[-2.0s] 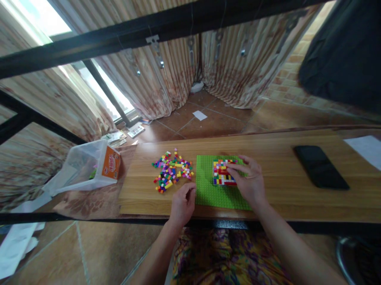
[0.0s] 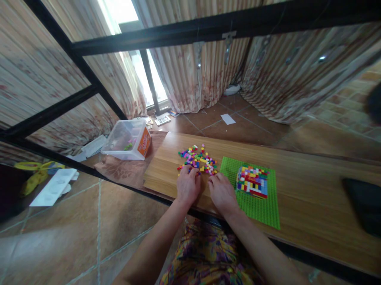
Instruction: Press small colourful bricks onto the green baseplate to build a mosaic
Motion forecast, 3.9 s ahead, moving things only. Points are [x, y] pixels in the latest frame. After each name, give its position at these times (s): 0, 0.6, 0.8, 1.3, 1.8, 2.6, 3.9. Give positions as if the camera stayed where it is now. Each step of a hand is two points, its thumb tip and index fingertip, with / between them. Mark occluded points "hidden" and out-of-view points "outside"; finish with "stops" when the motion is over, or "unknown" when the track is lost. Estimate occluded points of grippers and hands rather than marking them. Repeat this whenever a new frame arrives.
small purple brick: hidden [220, 182] [238, 188] [261, 177] [258, 176] hidden hidden
left hand: [198, 175]/[200, 172] [217, 185]/[220, 184] [229, 190]/[233, 188] [213, 182]/[215, 181] [214, 183]/[217, 184] [215, 184]/[219, 186] [207, 178]/[210, 176]
right hand: [210, 180]/[208, 183] [221, 185]/[217, 182] [240, 190]/[236, 187] [263, 178]/[258, 178] [261, 177]/[257, 176] [261, 171]/[261, 169] unknown

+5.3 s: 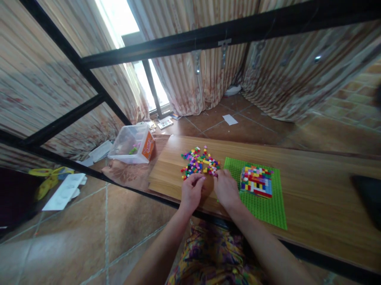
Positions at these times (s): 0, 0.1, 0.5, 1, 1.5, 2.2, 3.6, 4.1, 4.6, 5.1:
small pink brick: [204, 178] [204, 178] [212, 180] [223, 184] [226, 185] [227, 185] [272, 185] [267, 174] [265, 176] [267, 179]
left hand: [205, 178]/[205, 178] [205, 178]/[204, 178] [214, 180]/[211, 180] [225, 185]/[223, 184] [229, 185]/[225, 184] [229, 186]/[226, 185] [222, 189]/[224, 189] [220, 189]/[223, 189] stops
right hand: [217, 176]/[212, 177] [216, 176]/[212, 177] [218, 182]/[214, 181] [224, 187]/[221, 186] [229, 187]/[221, 180] [230, 186]/[227, 183] [276, 190]/[268, 186] [270, 178]/[264, 176] [269, 178]/[264, 177] [270, 179]/[267, 179]

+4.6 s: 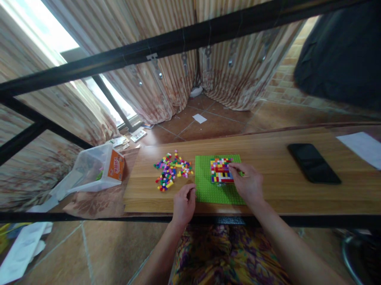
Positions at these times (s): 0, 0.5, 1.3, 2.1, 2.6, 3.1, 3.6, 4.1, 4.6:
yellow brick: hidden hidden hidden hidden hidden [208, 188] [215, 190] [223, 196] [229, 199]
left hand: [194, 189]/[198, 189] [194, 190]/[198, 189] [194, 190]/[198, 189] [177, 181]/[181, 175] [185, 180]/[185, 171] [208, 192]/[209, 179] [212, 192]/[213, 182] [223, 200]/[219, 184] [229, 196]/[228, 191]
right hand: [231, 167]/[228, 167] [232, 167]/[231, 168] [227, 160]/[228, 159] [238, 163]/[235, 163] [239, 171]/[237, 168] [209, 188]/[209, 187] [217, 194]/[214, 192] [221, 202]/[218, 194] [227, 202]/[229, 204]

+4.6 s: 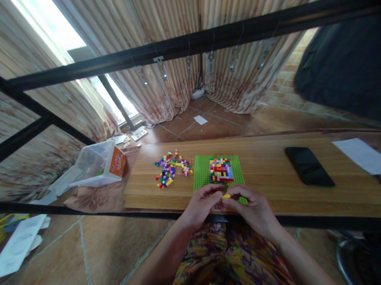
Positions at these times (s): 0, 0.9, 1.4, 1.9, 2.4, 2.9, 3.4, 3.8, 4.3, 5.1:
yellow brick: [226, 196] [230, 166] hidden hidden hidden hidden hidden hidden hidden hidden
small yellow brick: hidden hidden hidden hidden hidden hidden hidden hidden [218, 186] [234, 165]
left hand: [226, 193]/[225, 189] [202, 191]/[200, 188] [223, 158]/[219, 150] [229, 159]/[227, 157] [231, 162]/[232, 163] [212, 158]/[217, 150] [179, 180]/[183, 177] [192, 173]/[194, 173] [218, 186]/[224, 186] [208, 181]/[209, 175]
right hand: [224, 200]/[226, 202] [230, 166]/[232, 169] [234, 168]/[236, 171] [243, 173]/[240, 175] [233, 167]/[229, 166] [242, 170]/[238, 170] [251, 179]/[249, 179] [248, 180]/[247, 179] [231, 188]/[227, 185] [237, 167]/[234, 167]

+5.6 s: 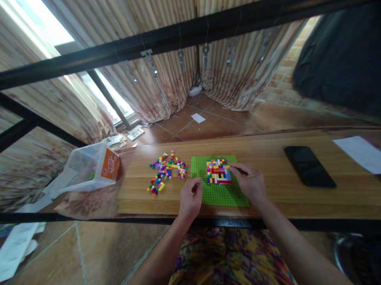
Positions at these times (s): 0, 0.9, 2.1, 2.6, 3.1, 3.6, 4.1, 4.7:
left hand: [200, 186]/[203, 181] [201, 187]/[205, 184] [204, 189]/[209, 186] [204, 188]/[211, 186] [155, 197]/[153, 188] [161, 193]/[159, 183] [182, 183]/[180, 173] [167, 169]/[160, 164]
right hand: [231, 168]/[227, 167] [228, 160]/[226, 161] [238, 167]/[234, 167] [240, 172]/[236, 172] [236, 174]/[235, 172] [234, 176]/[233, 174] stops

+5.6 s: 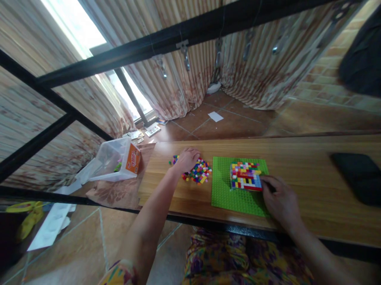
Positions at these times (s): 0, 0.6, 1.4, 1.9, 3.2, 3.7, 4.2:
small green brick: hidden hidden hidden [230, 195] [242, 169] stops
left hand: [198, 155]/[202, 157] [195, 177]/[197, 174] [196, 177]/[198, 174] [229, 201]/[235, 196] [230, 195]/[231, 182] [230, 196]/[232, 184] [229, 197]/[231, 185]
right hand: [262, 182]/[257, 181] [261, 182]/[256, 180] [260, 181]/[254, 180] [261, 193]/[254, 188] [247, 173]/[243, 171] stops

